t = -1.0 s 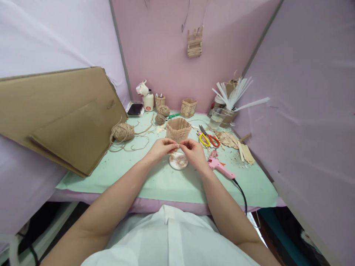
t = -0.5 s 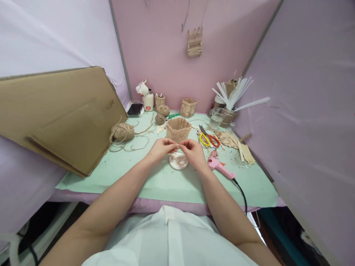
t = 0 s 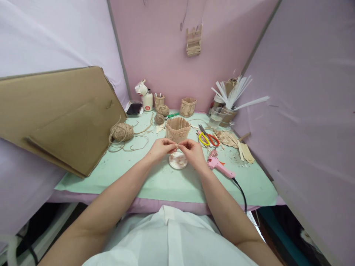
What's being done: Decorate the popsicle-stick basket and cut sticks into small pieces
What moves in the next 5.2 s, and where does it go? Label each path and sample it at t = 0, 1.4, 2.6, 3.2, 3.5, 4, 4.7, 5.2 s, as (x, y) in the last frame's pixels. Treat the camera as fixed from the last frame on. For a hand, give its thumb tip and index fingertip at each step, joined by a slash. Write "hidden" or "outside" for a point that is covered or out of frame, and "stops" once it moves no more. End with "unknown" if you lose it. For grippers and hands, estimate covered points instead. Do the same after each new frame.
right hand: (180, 145)/(179, 145) (181, 145)/(180, 148) (183, 144)/(182, 146) (183, 144)/(181, 146) (183, 146)/(181, 147) (184, 145)/(182, 147) (182, 144)/(180, 147) (211, 130)/(217, 132)

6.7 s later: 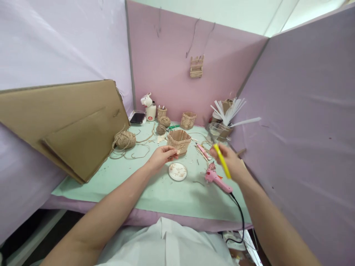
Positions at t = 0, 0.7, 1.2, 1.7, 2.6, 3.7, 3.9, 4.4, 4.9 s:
scissors with red and yellow handles: (219, 154) (196, 175) (196, 175) (197, 175) (197, 175) (203, 171) (206, 162) (211, 154) (212, 155)
small cut piece of popsicle stick: (178, 152) (180, 153) (180, 153) (180, 152) (180, 154) (182, 155) (179, 152) (177, 149) (165, 137)
left hand: (179, 150)/(178, 152) (182, 155)/(181, 155) (183, 156)/(183, 154) (183, 156)/(182, 155) (184, 157)/(184, 156) (182, 153)/(181, 154) (179, 150)/(178, 152) (176, 149)/(176, 149) (165, 138)/(164, 138)
right hand: (212, 147)/(215, 149) (192, 181)/(196, 177) (191, 181)/(197, 177) (191, 183)/(197, 177) (195, 182)/(198, 180) (199, 177)/(202, 174) (202, 165)/(206, 166) (211, 157)/(214, 153) (218, 157)/(218, 154)

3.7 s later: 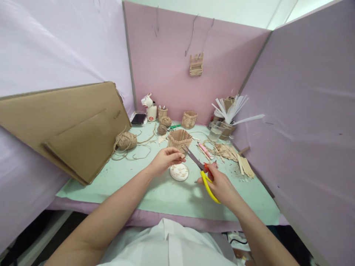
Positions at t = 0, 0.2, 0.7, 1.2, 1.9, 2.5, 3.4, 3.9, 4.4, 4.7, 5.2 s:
scissors with red and yellow handles: (204, 171) (207, 162) (213, 154) (214, 155) (214, 150) stops
pink hot glue gun: (215, 167) (215, 167) (215, 167) (215, 167) (216, 180) (279, 164) (310, 161) (220, 157) (207, 158) (206, 160) (205, 163)
small cut piece of popsicle stick: (183, 156) (179, 152) (177, 149) (165, 138) (169, 141) (180, 151) (222, 157) (189, 161) (188, 163) (188, 168) (189, 173)
left hand: (183, 154)/(182, 155) (180, 151)/(179, 152) (176, 150)/(177, 150) (165, 139)/(164, 139) (169, 142)/(168, 142) (181, 152)/(180, 153) (226, 159)/(226, 160) (189, 161)/(188, 162) (189, 165)/(189, 162) (187, 166)/(189, 167) (189, 172)/(189, 170)
right hand: (201, 178)/(204, 175) (203, 165)/(208, 167) (213, 157)/(216, 153) (220, 157)/(220, 154) (218, 181)/(222, 185) (277, 166)/(256, 161) (282, 166)/(258, 161) (198, 161)/(198, 163) (194, 165)/(195, 166) (193, 168)/(193, 170) (192, 173)/(191, 172)

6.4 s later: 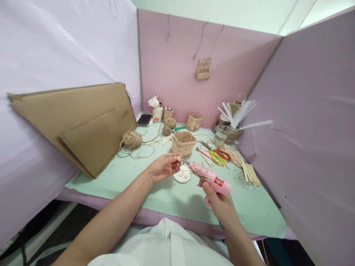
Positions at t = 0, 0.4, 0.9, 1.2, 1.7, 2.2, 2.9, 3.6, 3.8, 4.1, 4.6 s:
pink hot glue gun: (211, 180) (215, 174) (215, 174) (220, 170) (217, 171) (213, 172) (207, 174) (206, 174) (206, 174) (215, 178) (222, 187)
small cut piece of popsicle stick: (179, 158) (177, 155) (177, 155) (154, 146) (155, 144) (182, 152) (183, 155) (183, 154) (183, 154) (182, 152) (183, 148)
left hand: (179, 158)/(181, 157) (177, 155)/(179, 153) (177, 155)/(180, 154) (156, 148)/(157, 147) (156, 144)/(157, 142) (183, 153)/(184, 152) (182, 155)/(184, 153) (182, 155)/(184, 153) (183, 155)/(184, 153) (182, 152)/(183, 151) (184, 152)/(186, 149)
right hand: (204, 181)/(198, 179) (208, 175)/(203, 177) (209, 174)/(204, 179) (215, 171)/(210, 177) (210, 172)/(205, 177) unknown

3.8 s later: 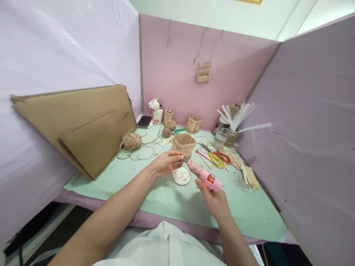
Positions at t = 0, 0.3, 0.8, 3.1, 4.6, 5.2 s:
pink hot glue gun: (205, 177) (215, 181) (222, 190) (219, 188) stops
left hand: (182, 157)/(183, 155) (182, 154)/(183, 154) (183, 155)/(185, 152) (182, 143)/(185, 142) (184, 143)/(188, 140) (186, 151)/(173, 133)
right hand: (196, 178)/(193, 169) (207, 183)/(204, 179) (222, 189)/(225, 181) unknown

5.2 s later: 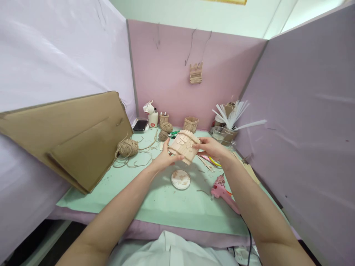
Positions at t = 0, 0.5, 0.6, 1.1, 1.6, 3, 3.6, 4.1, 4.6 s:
left hand: (183, 155)/(170, 137) (183, 155)/(172, 138) (183, 155)/(171, 137) (182, 156)/(171, 138) (183, 156)/(171, 138) (179, 150)/(169, 139) (182, 152)/(172, 139) (184, 164)/(174, 142) (179, 166)/(171, 146)
right hand: (192, 146)/(191, 144) (189, 139)/(188, 138) (187, 139)/(187, 138) (186, 141)/(186, 139) (187, 138)/(187, 138) (192, 134)/(191, 134) (190, 152)/(191, 142) (190, 158)/(192, 144) (194, 165)/(192, 163)

